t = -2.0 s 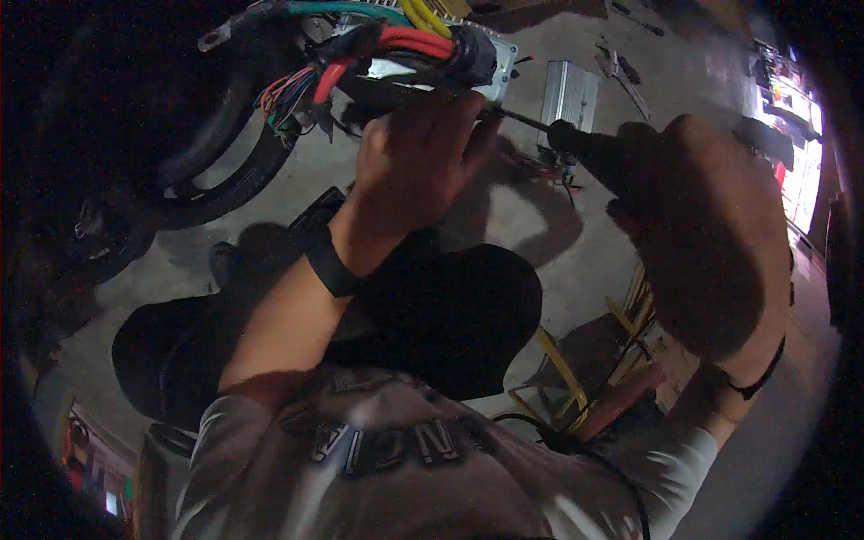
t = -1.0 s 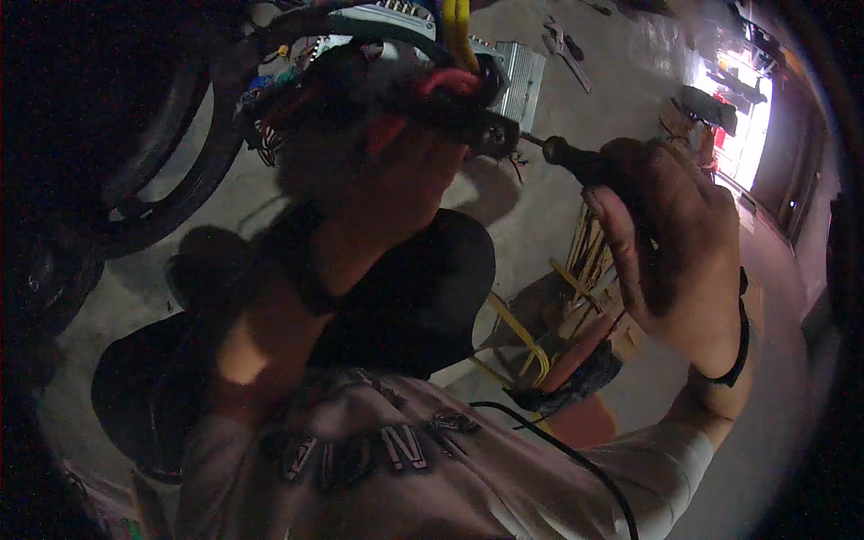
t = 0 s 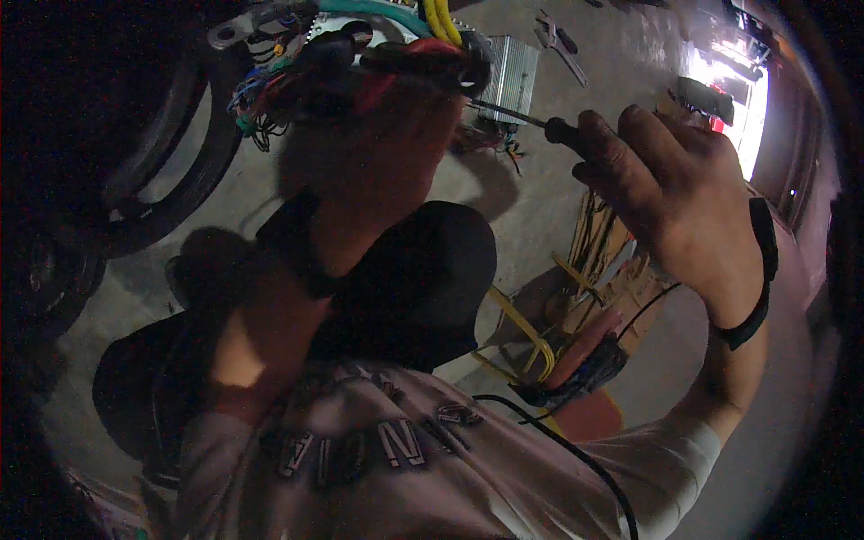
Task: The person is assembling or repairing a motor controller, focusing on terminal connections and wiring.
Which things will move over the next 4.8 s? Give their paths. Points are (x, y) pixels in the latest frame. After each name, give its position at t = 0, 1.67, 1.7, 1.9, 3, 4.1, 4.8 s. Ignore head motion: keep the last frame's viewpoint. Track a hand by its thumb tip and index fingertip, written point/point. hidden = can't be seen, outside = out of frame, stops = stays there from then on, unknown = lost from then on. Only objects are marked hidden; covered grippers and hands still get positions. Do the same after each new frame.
large finned motor controller with colored cables: (391, 54) (434, 71) (421, 57) (382, 60) (389, 57) (380, 63) (378, 65)
green-handled screwdriver: (564, 132) hidden hidden hidden hidden hidden (357, 123)
left hand: (461, 119)/(454, 93) (409, 76)/(412, 50) (408, 73)/(410, 47) (371, 61)/(365, 32) (376, 49)/(370, 19) (356, 45)/(338, 26) (352, 48)/(340, 31)
right hand: (617, 172)/(593, 127) (595, 17)/(617, 8) (595, 17)/(617, 8) unknown

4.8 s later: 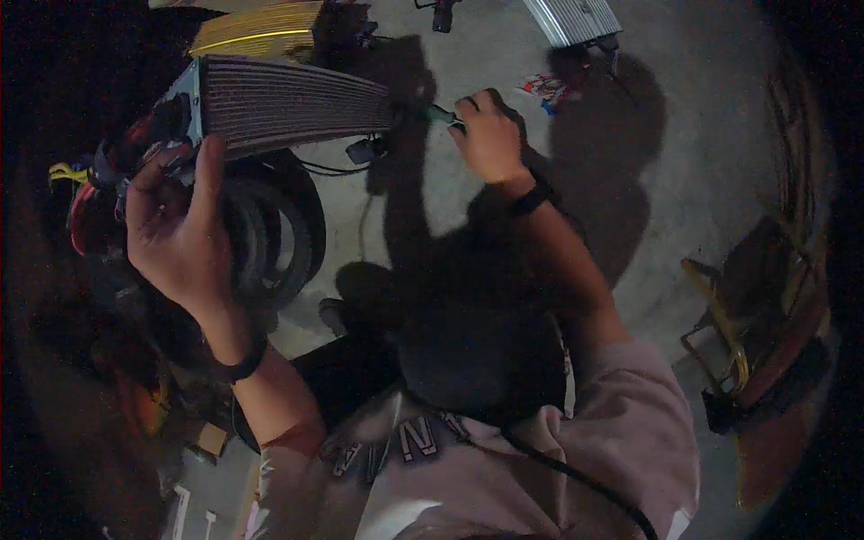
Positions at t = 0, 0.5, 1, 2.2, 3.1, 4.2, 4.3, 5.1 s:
large finned motor controller with colored cables: (263, 111) (275, 124) (289, 116) (286, 138) (298, 123) stops
green-handled screwdriver: (440, 115) (451, 110) (457, 97) (449, 92) stops
left hand: (210, 139)/(182, 145) (243, 173)/(210, 177) (283, 182)/(244, 183) (228, 240)/(204, 235) (170, 452)/(155, 405) unknown
right hand: (454, 135)/(458, 109) (461, 125)/(470, 114) (466, 115)/(478, 104) (484, 116)/(495, 100) (343, 508)/(339, 460) unknown

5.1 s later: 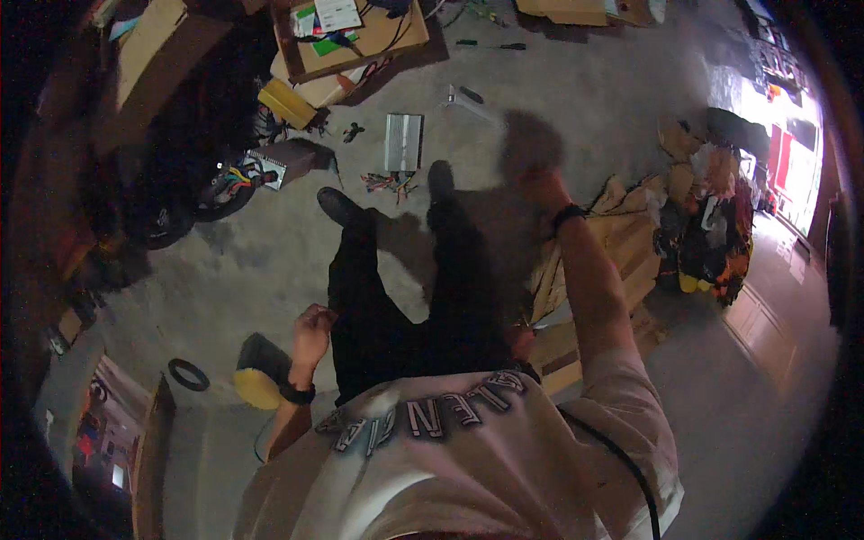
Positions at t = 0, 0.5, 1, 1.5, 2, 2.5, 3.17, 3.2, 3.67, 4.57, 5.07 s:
dark screwdriver with red end cap: (470, 94) (467, 94) (465, 93) (463, 79) (427, 85) (348, 105) (259, 140) (258, 142) (256, 152) (315, 207) (288, 206)
left hand: (324, 318)/(330, 320) (324, 352)/(330, 353) (337, 354)/(337, 363) (330, 344)/(330, 342) (355, 261)/(361, 257) (417, 225)/(408, 203) (342, 246)/(336, 232) (340, 246)/(334, 232) (327, 260)/(326, 249) (301, 256)/(311, 265) (293, 226)/(300, 237)
right hand: (521, 182)/(523, 177) (485, 131)/(490, 128) (479, 102)/(482, 96) (460, 85)/(458, 80) (461, 59)/(447, 58) (345, 81)/(321, 86) (250, 119)/(247, 129) (249, 121)/(248, 131) (248, 129)/(227, 146) (330, 204)/(338, 194) (315, 203)/(314, 188)

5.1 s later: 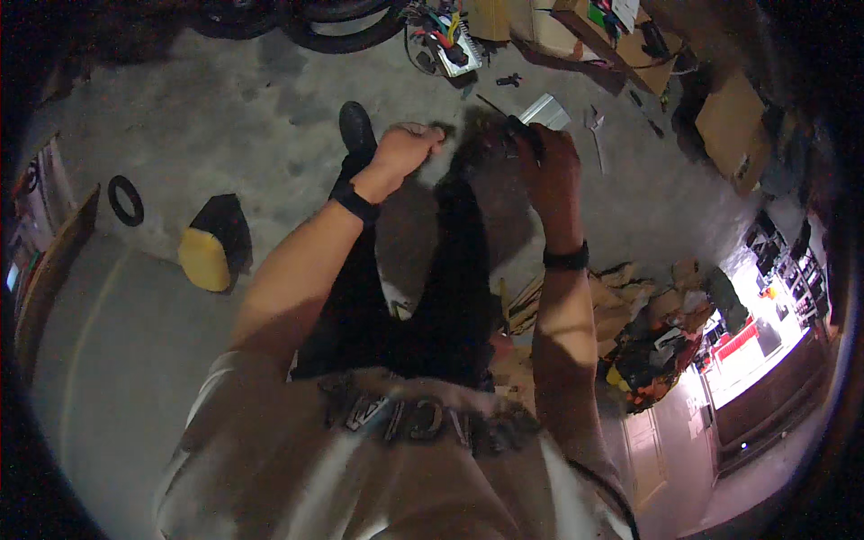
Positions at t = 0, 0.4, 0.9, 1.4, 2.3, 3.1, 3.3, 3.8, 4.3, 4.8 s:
dark screwdriver with red end cap: (517, 127) (490, 106) (482, 102) (481, 104) (481, 102) (471, 91) (466, 88) (456, 88) (458, 89) (472, 90)
left hand: (439, 132)/(436, 148) (424, 72)/(423, 88) (441, 64)/(436, 76) (446, 61)/(443, 77) (450, 64)/(446, 73) (450, 66)/(446, 74) (446, 69)/(442, 72) (438, 76)/(448, 67) (452, 64)/(450, 52) (444, 65)/(449, 58)
right hand: (519, 142)/(527, 126) (491, 117)/(493, 96) (486, 114)/(488, 95) (482, 114)/(483, 89) (486, 112)/(487, 88) (476, 109)/(476, 91) (477, 111)/(471, 91) (462, 95)/(470, 92) (464, 101)/(471, 97) (481, 109)/(489, 85)

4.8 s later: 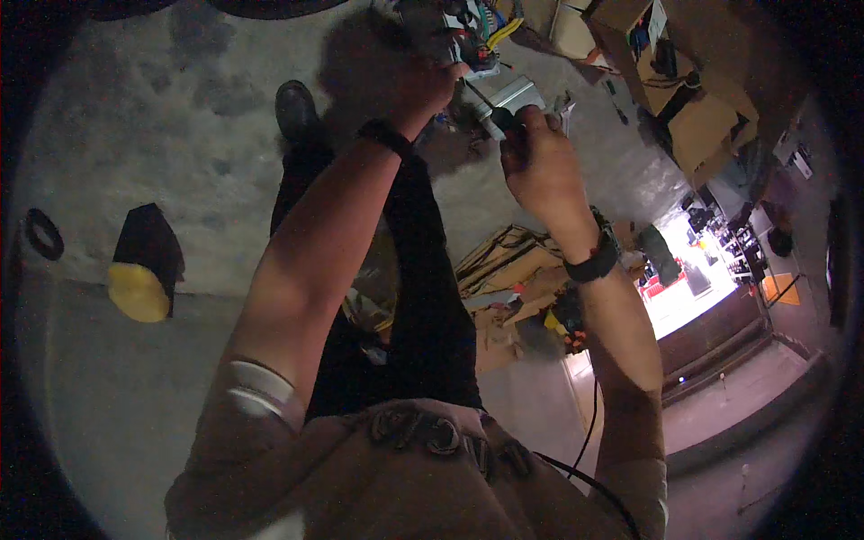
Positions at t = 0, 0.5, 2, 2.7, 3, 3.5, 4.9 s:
right hand: (510, 147)/(523, 115) (512, 147)/(516, 127) (516, 138)/(521, 119) (514, 128)/(511, 106) (515, 153)/(501, 124) (510, 127)/(507, 110) (506, 132)/(502, 121)

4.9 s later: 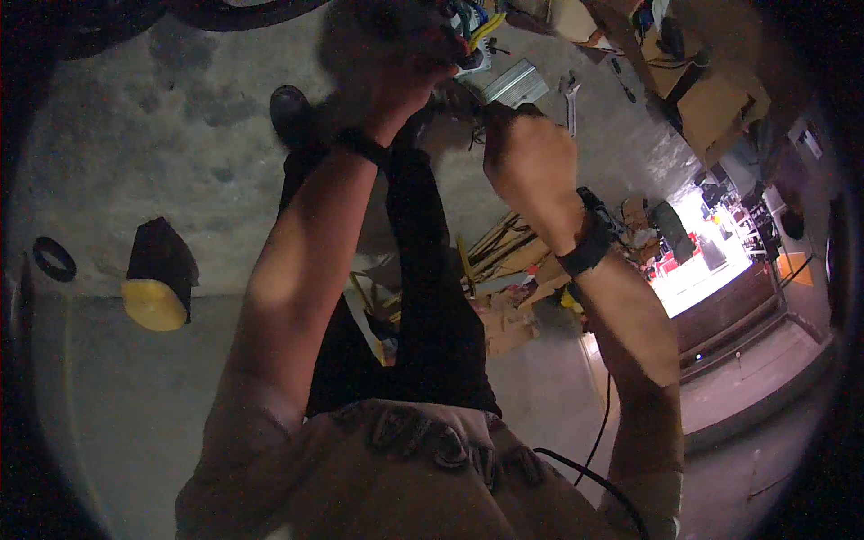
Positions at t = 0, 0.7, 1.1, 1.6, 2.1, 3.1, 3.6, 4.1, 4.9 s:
large finned motor controller with colored cables: (462, 40) (457, 38) (461, 36) (461, 40) (462, 40) (459, 39) (464, 40) (464, 72) (465, 53)
dark screwdriver with red end cap: (491, 113) (489, 113) (496, 118) (491, 120) (492, 120) (498, 113) (489, 111) (492, 153) (496, 135)
left hand: (458, 71)/(458, 50) (457, 70)/(456, 58) (462, 67)/(462, 50) (460, 68)/(460, 45) (458, 66)/(456, 48) (468, 68)/(456, 35) (464, 69)/(461, 50) (473, 111)/(459, 107) (460, 83)/(454, 69)
right hand: (500, 134)/(496, 121) (506, 151)/(493, 123) (499, 120)/(496, 111) (514, 162)/(495, 127) (494, 126)/(489, 104) (508, 114)/(507, 101) (504, 144)/(506, 135) (503, 164)/(497, 156) (510, 168)/(500, 135)

